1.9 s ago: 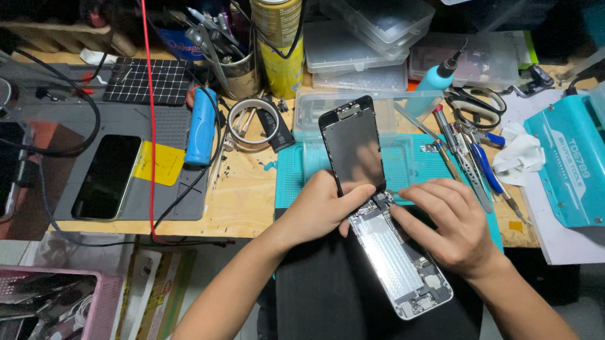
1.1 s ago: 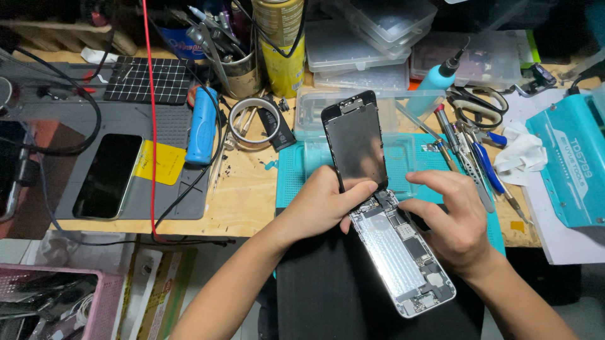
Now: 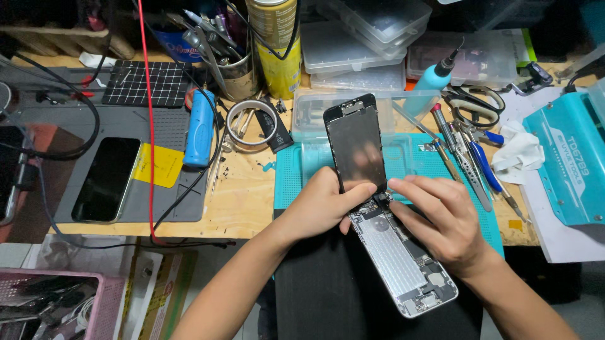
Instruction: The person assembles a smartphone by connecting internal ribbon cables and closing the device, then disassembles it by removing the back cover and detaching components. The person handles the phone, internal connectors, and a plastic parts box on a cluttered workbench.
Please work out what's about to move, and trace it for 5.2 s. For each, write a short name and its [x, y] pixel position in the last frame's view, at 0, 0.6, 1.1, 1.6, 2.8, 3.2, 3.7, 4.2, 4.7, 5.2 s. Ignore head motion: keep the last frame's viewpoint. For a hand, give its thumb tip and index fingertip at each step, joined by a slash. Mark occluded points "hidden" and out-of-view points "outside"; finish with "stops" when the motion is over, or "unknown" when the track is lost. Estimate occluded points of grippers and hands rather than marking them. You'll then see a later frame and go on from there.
black-screen silver smartphone under repair: [382, 210] [381, 208] [384, 228] [374, 204] [343, 154] [343, 163] [364, 185] [387, 197] [385, 198] [375, 200]
left hand: [374, 187]/[369, 208] [373, 191]/[378, 197] [361, 188]/[370, 161] [342, 181]/[354, 151] [327, 168]/[311, 96] [323, 181]/[320, 110] [344, 204]/[343, 133] [357, 224]/[363, 151] [351, 201]/[352, 161] [353, 200]/[362, 172]
right hand: [401, 220]/[397, 201] [415, 197]/[421, 178] [408, 204]/[365, 202] [419, 181]/[379, 178] [349, 194]/[352, 150] [350, 207]/[350, 159] [375, 224]/[372, 175] [392, 232]/[386, 187] [402, 232]/[392, 194] [390, 232]/[378, 192]

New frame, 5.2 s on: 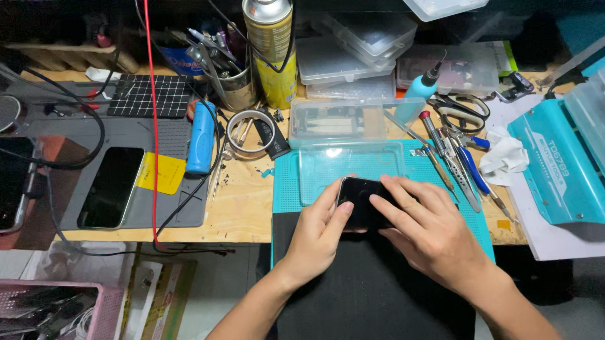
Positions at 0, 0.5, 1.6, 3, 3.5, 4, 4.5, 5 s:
black-screen silver smartphone under repair: [371, 204] [384, 203] [401, 236] [348, 214] [346, 215] [352, 208] [358, 209] [390, 211]
left hand: [349, 204]/[357, 177] [347, 211]/[348, 197] [378, 240]/[378, 230] [346, 217]/[343, 206] [350, 219]/[347, 208] [337, 209]/[335, 200] [358, 217]/[348, 189] [376, 215]/[385, 200]
right hand: [386, 235]/[373, 195] [431, 211]/[421, 192] [400, 243]/[395, 228] [361, 220]/[364, 208] [359, 223]/[356, 210] [376, 221]/[376, 207] [387, 231]/[387, 202] [412, 219]/[408, 206]

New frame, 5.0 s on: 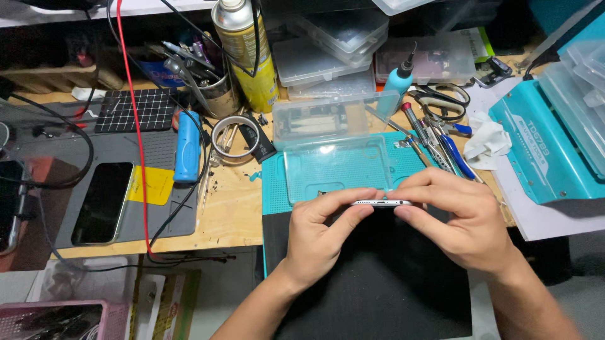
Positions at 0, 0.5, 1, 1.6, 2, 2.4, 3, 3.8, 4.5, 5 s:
black-screen silver smartphone under repair: [380, 204] [381, 207] [386, 209] [389, 209] [382, 204] [378, 206] [347, 191] [347, 194] [344, 197] [375, 203]
left hand: [367, 209]/[374, 193] [369, 213]/[375, 196] [376, 212]/[383, 200] [384, 210]/[388, 202] [374, 206]/[378, 196] [364, 211]/[366, 203] [345, 192]/[349, 187] [345, 191]/[334, 181] [325, 190]/[315, 181] [371, 212]/[374, 199]
right hand: [402, 210]/[397, 197] [405, 210]/[398, 200] [405, 211]/[401, 202] [406, 210]/[404, 200] [400, 205]/[398, 194] [377, 206]/[378, 196] [355, 196]/[358, 190] [376, 211]/[373, 201] [381, 209]/[381, 202] [384, 207]/[388, 195]

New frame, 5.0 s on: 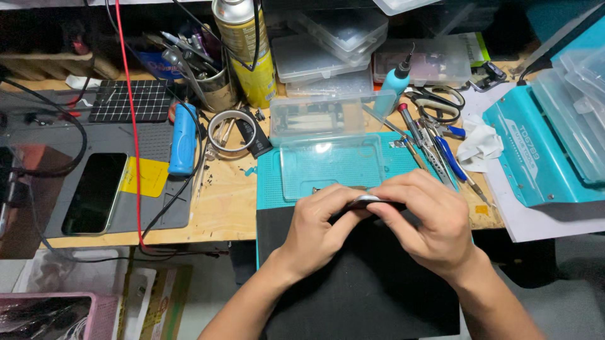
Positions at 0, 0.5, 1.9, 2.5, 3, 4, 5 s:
black-screen silver smartphone under repair: [369, 201] [349, 195] [330, 205] [333, 204] [367, 193] [336, 199] [420, 178]
left hand: [364, 211]/[368, 198] [344, 201]/[343, 186] [334, 209]/[322, 197] [324, 200]/[312, 191] [345, 197]/[346, 190] [343, 203]/[341, 194] [322, 191]/[321, 178]
right hand: [377, 206]/[382, 194] [374, 204]/[376, 190] [352, 229]/[346, 206] [359, 219]/[359, 210] [380, 206]/[386, 182] [353, 206]/[356, 196] [462, 186]/[457, 178]

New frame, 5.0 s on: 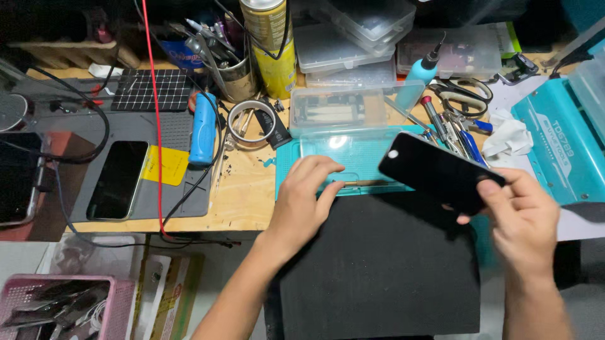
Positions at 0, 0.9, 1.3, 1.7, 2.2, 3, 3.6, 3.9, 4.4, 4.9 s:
black-screen silver smartphone under repair: [440, 174] [416, 186] [394, 186] [392, 193] [466, 154] [502, 143] [457, 151] [382, 162] [342, 166] [341, 167]
clear plastic parts box with hinged lid: [350, 139] [350, 139] [350, 139] [350, 139] [350, 139] [350, 139] [350, 139] [369, 136] [350, 137] [349, 140]
small bronze precision screwdriver: [363, 183] hidden hidden hidden [365, 184] hidden hidden [422, 140] stops
left hand: [339, 184]/[339, 171] [364, 175]/[386, 175] [356, 187]/[364, 192] [357, 193]/[365, 195] [347, 180]/[347, 178] [429, 153]/[434, 150] [359, 106]/[361, 79] [330, 101]/[343, 83] [313, 104]/[324, 88] [317, 110]/[323, 99]
right hand: [483, 183]/[479, 174] [457, 186]/[459, 172] [443, 194]/[437, 181] [439, 201]/[439, 189] [516, 176]/[511, 173] [548, 180]/[543, 183] [507, 172]/[503, 167] [423, 166]/[421, 160] [380, 167]/[387, 144] [369, 185]/[359, 152]

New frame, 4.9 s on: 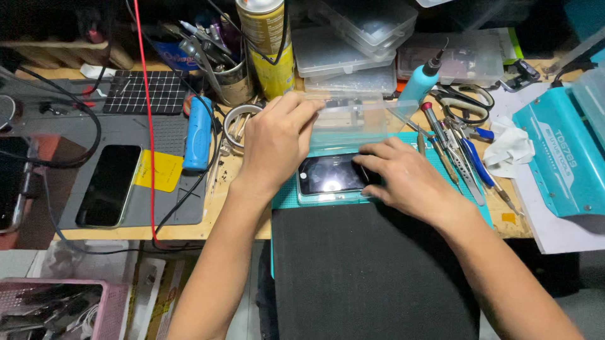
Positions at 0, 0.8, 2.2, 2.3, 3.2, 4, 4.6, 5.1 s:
black-screen silver smartphone under repair: [338, 174] [361, 165] [361, 165] [361, 165] [353, 160] [336, 152] [334, 149] [352, 149]
clear plastic parts box with hinged lid: [346, 149] [350, 168] [353, 168] [354, 168] [355, 160] [347, 148] [347, 145] [358, 146]
left hand: [315, 115]/[321, 104] [350, 202]/[349, 163] [353, 197]/[354, 161] [350, 198]/[354, 159] [333, 188]/[352, 153] [337, 164]/[343, 139] stops
right hand: [367, 192]/[358, 158] [397, 205]/[408, 200] [372, 235]/[371, 214] [372, 224]/[379, 214] [390, 178]/[390, 156] [362, 168]/[350, 154] [358, 157]/[350, 146] [352, 186]/[358, 174]

